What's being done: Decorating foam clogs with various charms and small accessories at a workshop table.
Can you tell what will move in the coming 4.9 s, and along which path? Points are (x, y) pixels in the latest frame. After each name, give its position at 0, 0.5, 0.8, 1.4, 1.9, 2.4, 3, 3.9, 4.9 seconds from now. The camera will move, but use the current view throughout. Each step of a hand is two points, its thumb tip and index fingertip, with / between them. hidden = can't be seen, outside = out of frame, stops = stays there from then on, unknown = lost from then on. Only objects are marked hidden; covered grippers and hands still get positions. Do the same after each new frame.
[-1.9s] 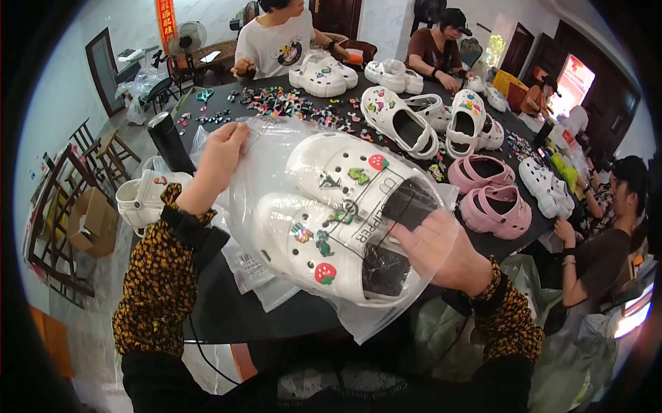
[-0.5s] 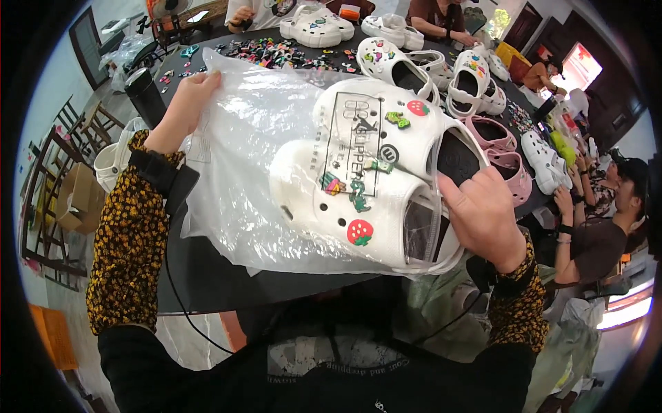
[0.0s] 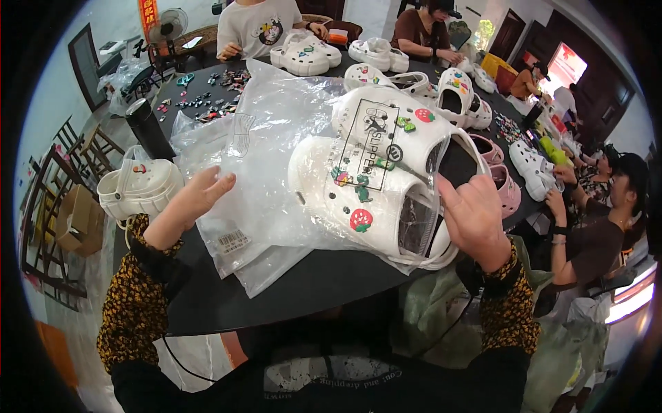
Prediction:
clear printed plastic slipper bag: (305, 160) (278, 161) (273, 163) (265, 156) (268, 136) stops
white clog with strawberry and green square charms: (370, 201) (351, 238) (351, 249) (369, 282) (387, 229) (322, 192) (283, 205) (240, 179) (245, 176)
white clog with strawberry and black round charms: (412, 134) (386, 166) (390, 179) (388, 202) (430, 145) (368, 141) (337, 173) (309, 222) (278, 228)
left hand: (233, 176)/(226, 176) (197, 144)/(204, 152) (202, 132)/(207, 143) (186, 126)/(188, 137) (239, 151)/(231, 124) (275, 238)/(275, 224) (265, 210)/(272, 213) (205, 178)/(213, 159) (240, 274)/(235, 269)
right hand: (450, 201)/(438, 177) (432, 230)/(414, 207) (433, 239)/(415, 217) (440, 259)/(422, 240) (475, 222)/(468, 200) (388, 184)/(377, 173) (313, 209)/(304, 192) (268, 235)/(252, 219) (437, 151)/(433, 148)

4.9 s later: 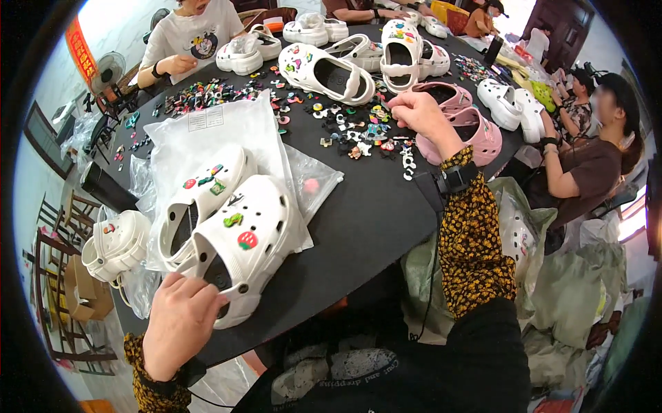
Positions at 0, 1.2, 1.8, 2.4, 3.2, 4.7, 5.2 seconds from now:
brown cartoon figure charm: hidden hidden hidden (357, 151) (259, 207) (262, 215) (261, 217)
left hand: (218, 303)/(211, 300) (231, 264)/(218, 279) (234, 264)/(221, 280) (237, 266)/(224, 279) (242, 268)/(229, 278) (250, 282)/(233, 279) (250, 282)/(232, 279)
right hand: (394, 110)/(389, 108) (407, 122)/(399, 123) (382, 135)/(381, 134) (359, 155)/(362, 149) (267, 210)/(262, 203) (280, 209)/(269, 207) (273, 220)/(266, 209)

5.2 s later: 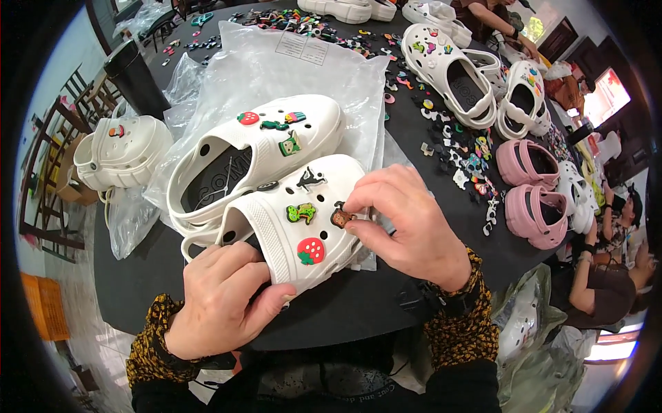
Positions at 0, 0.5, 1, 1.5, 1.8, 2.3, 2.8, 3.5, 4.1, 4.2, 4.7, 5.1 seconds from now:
brown cartoon figure charm: (342, 217) (337, 210) (331, 216) (331, 218) (328, 219) (324, 218) (335, 215) (344, 219) (341, 224) stops
left hand: (288, 290)/(266, 279) (287, 290)/(265, 279) (292, 296)/(273, 282) (290, 297)/(275, 286) (292, 298)/(276, 287) (295, 298)/(281, 288) (279, 292)/(265, 288) (273, 287)/(256, 283) (276, 286)/(257, 284) (275, 285)/(255, 282) (279, 282)/(256, 280) (279, 281)/(256, 282)
right hand: (354, 227)/(355, 210) (355, 219)/(353, 208) (355, 233)/(347, 218) (356, 224)/(353, 213) (357, 236)/(348, 219) (354, 249)/(341, 220) (351, 243)/(341, 218) (353, 219)/(336, 215) (514, 172)/(509, 161) (510, 181)/(505, 172) (486, 212)/(491, 208) (493, 201)/(489, 198)

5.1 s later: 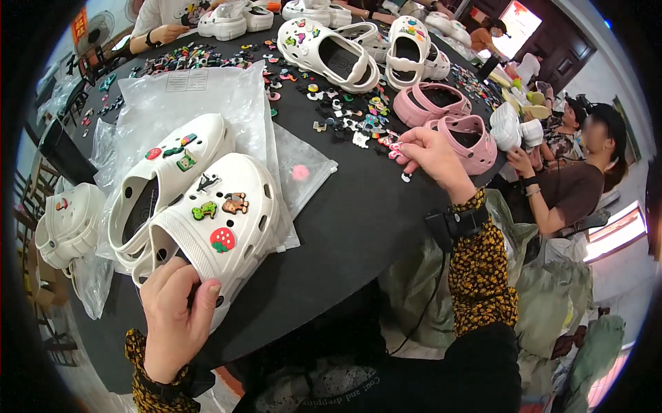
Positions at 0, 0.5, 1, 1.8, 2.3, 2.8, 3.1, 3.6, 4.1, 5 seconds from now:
white clog with strawberry and green square charms: (165, 176) (165, 176) (165, 176) (164, 169) (166, 173) (168, 171) (170, 170) (173, 166) (177, 166) (176, 179)
white clog with strawberry and black round charms: (209, 227) (212, 226) (201, 236) (208, 254) stops
pink and white charm: (396, 151) (368, 142) (225, 92) (216, 140) (223, 144) (223, 130) (240, 119) (246, 123) (264, 135) hidden
rainbow striped charm: (188, 139) (188, 139) (188, 139) (188, 139) (188, 139) (188, 139) (188, 139) (188, 139) (188, 139) (213, 149)
left hand: (214, 281)/(196, 288) (217, 279)/(199, 286) (226, 285)/(208, 288) (170, 202)/(177, 195) (173, 211)/(184, 204) (171, 212)/(183, 203) (173, 217)/(183, 210) (174, 218)/(187, 205) (180, 222)/(192, 204) (195, 228)/(204, 202)
right hand: (401, 148)/(398, 147) (379, 138)/(372, 134) (245, 79)/(229, 65) (224, 131)/(221, 130) (230, 143)/(226, 138) (229, 133)/(228, 126) (243, 122)/(243, 117) (255, 126)/(253, 121) (275, 132)/(276, 125) (229, 139)/(220, 132)

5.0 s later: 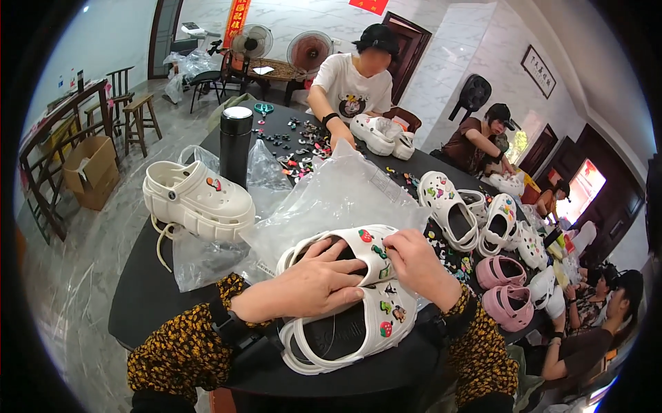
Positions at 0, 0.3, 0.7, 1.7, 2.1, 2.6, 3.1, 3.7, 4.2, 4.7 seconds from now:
white clog with strawberry and green square charms: (350, 256) (356, 261) (371, 273) stops
rainbow striped charm: (397, 257) (396, 260) (418, 275) hidden hidden (425, 273) (426, 271) (416, 266) (413, 269) (404, 267)
left hand: (359, 297)/(365, 283) (355, 304)/(361, 289) (356, 316)/(357, 298) (355, 322)/(359, 301) (353, 319)/(358, 300) (357, 320)/(361, 300) (355, 320)/(360, 301) (357, 321)/(363, 301) (360, 322)/(364, 304) (358, 320)/(358, 302)
right hand: (392, 251)/(389, 244) (398, 258)/(395, 253) (403, 275)/(405, 269) (388, 268)/(402, 272) (407, 255)/(419, 265) (407, 260)/(413, 264) (415, 272)/(413, 261) (411, 270)/(412, 265) (409, 280)/(401, 269) (403, 286)/(389, 273)

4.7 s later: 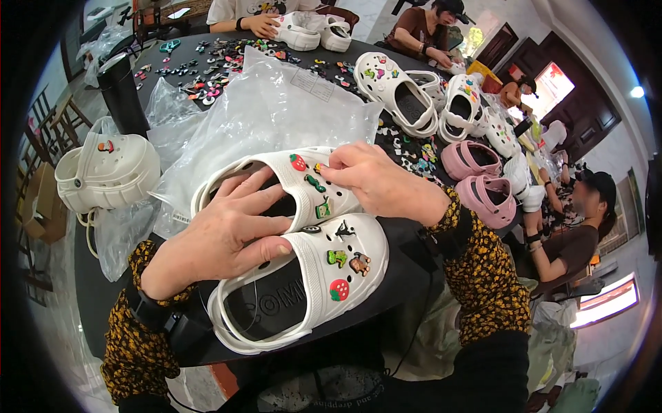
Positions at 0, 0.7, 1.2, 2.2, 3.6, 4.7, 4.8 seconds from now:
white clog with strawberry and green square charms: (281, 191) (285, 190) (260, 167) (258, 173) (267, 180) stops
pink and white charm: hidden hidden (335, 198) (327, 191) (333, 158) (313, 170) (311, 169)
rainbow striped charm: (319, 168) (300, 138) stops
left hand: (288, 253)/(286, 227) (271, 223)/(269, 209) (227, 178)/(227, 176) (239, 191)/(240, 186) (255, 212)/(252, 203) stops
right hand: (348, 190)/(326, 178) (368, 155)/(351, 147) (384, 235)/(364, 226) (338, 209)/(331, 192) (344, 159)/(338, 154) (324, 178)/(322, 170) (322, 174)/(320, 168)

